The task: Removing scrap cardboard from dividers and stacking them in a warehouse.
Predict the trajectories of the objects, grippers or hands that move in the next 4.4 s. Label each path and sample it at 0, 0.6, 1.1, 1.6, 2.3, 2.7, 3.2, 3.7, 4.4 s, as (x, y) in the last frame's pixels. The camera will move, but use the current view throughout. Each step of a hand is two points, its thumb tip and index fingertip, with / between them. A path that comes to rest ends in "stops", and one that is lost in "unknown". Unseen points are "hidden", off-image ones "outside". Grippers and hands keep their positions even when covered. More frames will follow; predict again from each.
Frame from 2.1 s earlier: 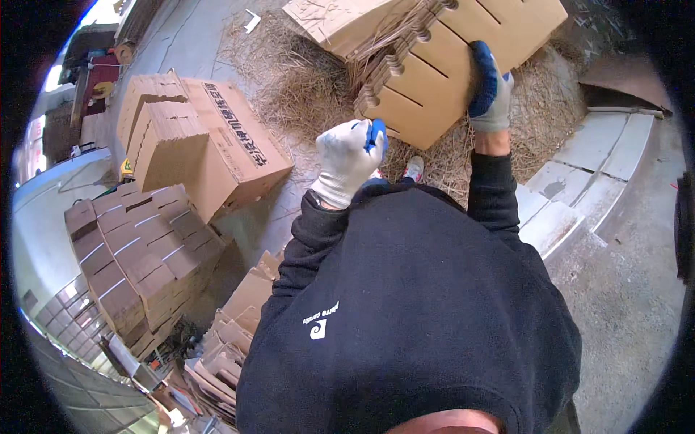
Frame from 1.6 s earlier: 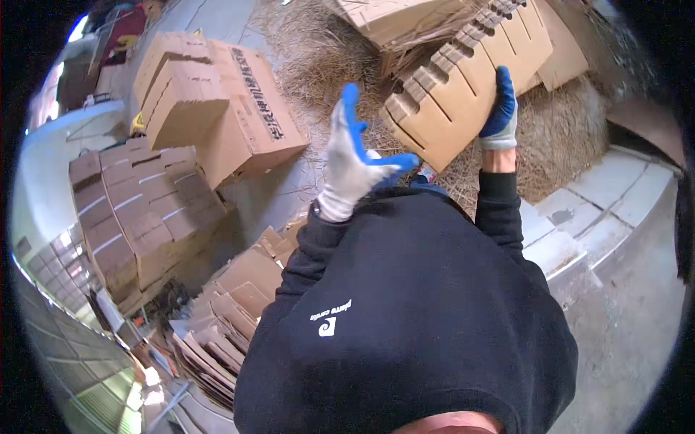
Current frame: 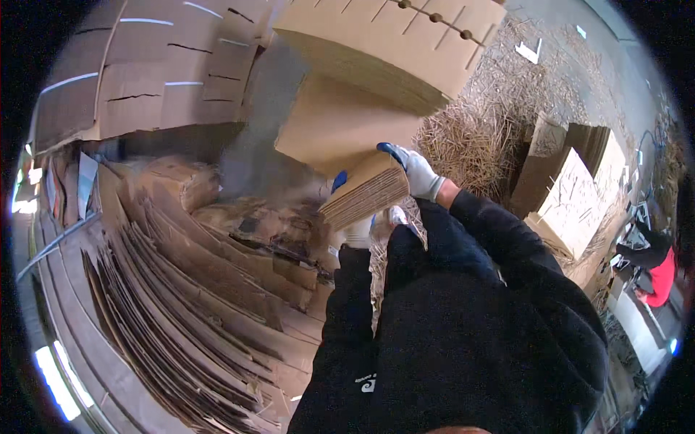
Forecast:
stack of slotted cardboard dividers: (366, 189) (351, 136) (365, 120) (359, 117) (362, 119) (363, 120) (351, 113) stops
left hand: (356, 187)/(345, 174) (340, 145)/(331, 141) (349, 121)/(338, 119) (338, 119)/(344, 136) (354, 125)/(353, 138) (362, 177)/(364, 181) (392, 144)/(393, 152) (394, 150)/(386, 159) (388, 147)/(375, 156)
right hand: (391, 180)/(384, 147) (385, 155)/(395, 129) (416, 140)/(413, 140) (417, 142)/(412, 139) (422, 143)/(424, 139) (416, 150)/(417, 146) (409, 136)/(411, 131) (417, 141)/(420, 136) (415, 134)/(427, 130)

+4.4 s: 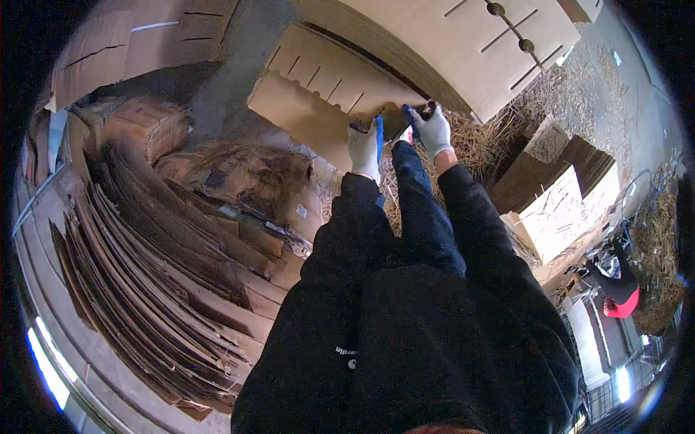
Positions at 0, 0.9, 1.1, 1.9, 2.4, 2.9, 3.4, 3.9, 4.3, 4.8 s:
stack of slotted cardboard dividers with scrap edges: hidden hidden (483, 292) (483, 292) (482, 290) (487, 303) (483, 344) (457, 381) (438, 396) (426, 410)
left hand: (377, 119)/(360, 122) (367, 145)/(361, 148) (375, 183)/(368, 186) (420, 260)/(415, 255) (455, 271)/(452, 255) (461, 278)/(455, 265) (452, 313)/(458, 299) (424, 353)/(446, 349) (426, 392)/(445, 378) (414, 404)/(430, 407)
right hand: (411, 110)/(425, 106) (433, 146)/(433, 146) (462, 214)/(455, 215) (403, 307)/(397, 304) (444, 276)/(438, 273) (450, 285)/(442, 280) (459, 334)/(463, 328) (452, 355)/(461, 348) (419, 375)/(442, 369) (422, 407)/(449, 427)

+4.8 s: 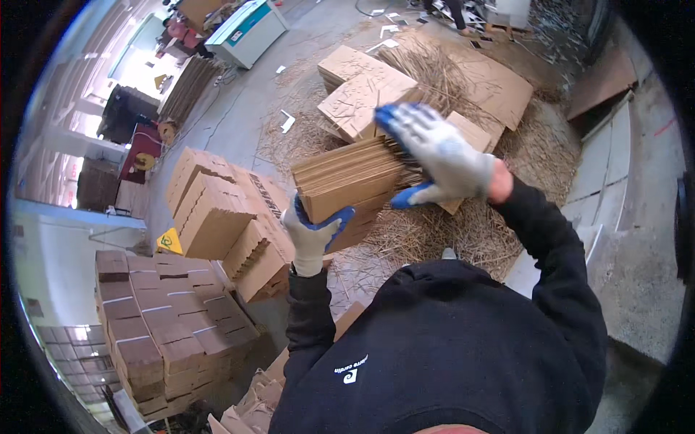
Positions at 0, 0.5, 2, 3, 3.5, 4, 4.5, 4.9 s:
stack of slotted cardboard dividers with scrap edges: (347, 187) (357, 237) (323, 214) (322, 232) (322, 212) (266, 219) (307, 199) (303, 202)
left hand: (346, 211)/(315, 188) (336, 267)/(320, 230) (298, 224)/(281, 207) (308, 233)/(285, 209) (289, 213)/(280, 194) (226, 226)/(223, 212) (287, 204)/(276, 195) (281, 207)/(266, 188)
right hand: (401, 189)/(388, 111) (408, 244)/(427, 214) (373, 202)/(378, 190) (393, 255)/(404, 236) (386, 227)/(387, 252) (444, 192)/(435, 214) (353, 184)/(337, 151) (357, 213)/(352, 181)

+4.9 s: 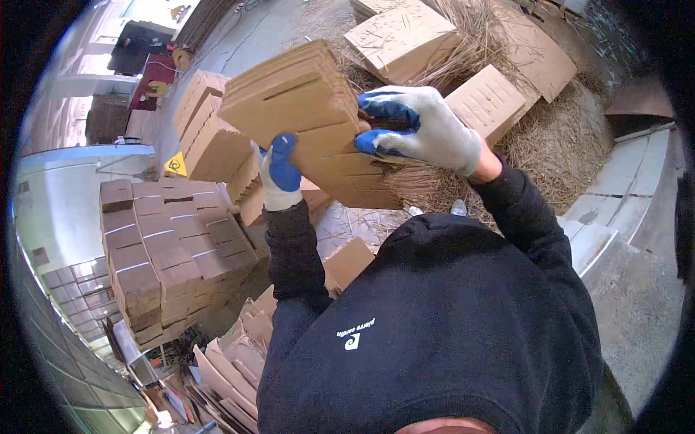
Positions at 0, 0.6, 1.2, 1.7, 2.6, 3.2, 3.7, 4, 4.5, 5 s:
stack of slotted cardboard dividers with scrap edges: (309, 125) (308, 128) (308, 144) (300, 177) (321, 160) (341, 159) (351, 159) (347, 155) (342, 148) (327, 149)
bunch of cardboard scrap strips: hidden (383, 137) (378, 193) (496, 109) hidden hidden hidden hidden hidden hidden
left hand: (284, 129)/(271, 108) (277, 140)/(257, 122) (272, 130)/(286, 115) (244, 166)/(263, 138) (285, 139)/(286, 128) (307, 134)/(313, 124) (327, 154)/(342, 146) (336, 167)/(338, 155) (329, 160)/(335, 145) (298, 155)/(329, 129)
right hand: (368, 142)/(367, 107) (402, 135)/(401, 74) (384, 216)/(405, 193) (503, 133)/(486, 137) (421, 151)/(415, 151) (386, 200)/(416, 176) (381, 175)/(404, 169) (378, 177)/(404, 169) (381, 178)/(406, 166) (367, 204)/(386, 202)

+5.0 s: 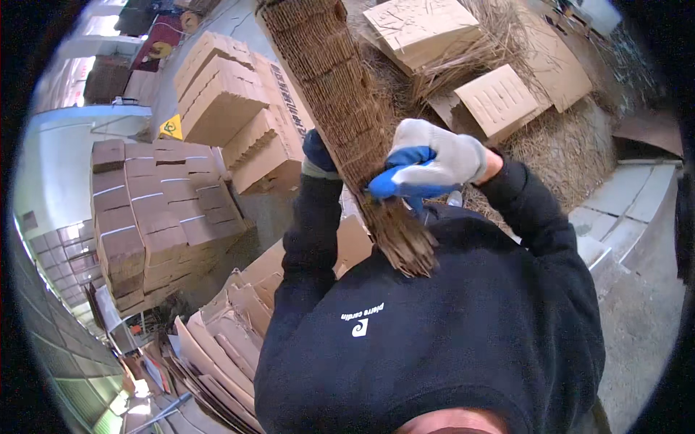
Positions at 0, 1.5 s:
stack of slotted cardboard dividers with scrap edges: (342, 119) (325, 89)
left hand: (305, 124)/(342, 100) (306, 101)/(307, 88)
right hand: (386, 181)/(403, 182) (389, 169)/(406, 133)

